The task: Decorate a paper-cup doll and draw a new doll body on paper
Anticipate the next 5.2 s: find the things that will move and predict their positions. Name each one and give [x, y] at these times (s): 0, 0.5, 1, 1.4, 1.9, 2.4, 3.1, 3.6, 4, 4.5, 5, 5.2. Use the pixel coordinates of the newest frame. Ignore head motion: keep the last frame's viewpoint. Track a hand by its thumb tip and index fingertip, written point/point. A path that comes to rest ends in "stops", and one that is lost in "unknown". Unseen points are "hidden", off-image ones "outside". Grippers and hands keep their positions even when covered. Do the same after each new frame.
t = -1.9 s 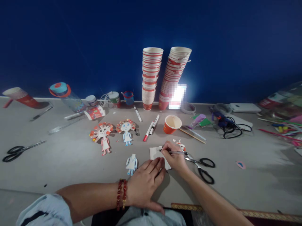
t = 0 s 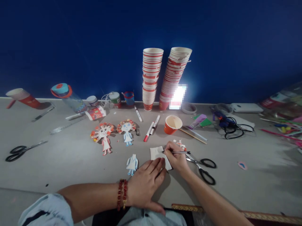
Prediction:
right hand: [167, 150]/[169, 155] [167, 150]/[168, 154] [167, 150]/[169, 155] [167, 150]/[169, 155] [168, 150]/[170, 155] [168, 150]/[170, 155] [169, 149]/[171, 155] [168, 149]/[170, 155] [166, 151]/[167, 154] [162, 152]/[163, 153] [164, 153]/[164, 155] [164, 154]/[163, 156]

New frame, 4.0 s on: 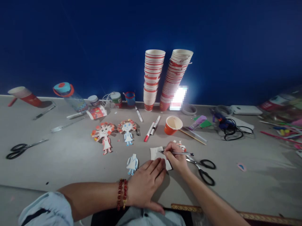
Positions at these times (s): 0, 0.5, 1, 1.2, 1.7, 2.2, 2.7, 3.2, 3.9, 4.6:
black pen with clear barrel: [177, 153] [173, 153] [173, 154] [172, 154] [170, 154] [170, 155] [174, 153] [172, 153] [172, 156] [171, 157]
right hand: [166, 151]/[167, 154] [162, 153]/[163, 153] [164, 154]/[164, 155] [164, 154]/[163, 156] [163, 154]/[162, 157] [163, 154]/[162, 156] [166, 152]/[165, 155] [163, 150]/[164, 150] [163, 155]/[164, 156] [162, 155]/[162, 157]

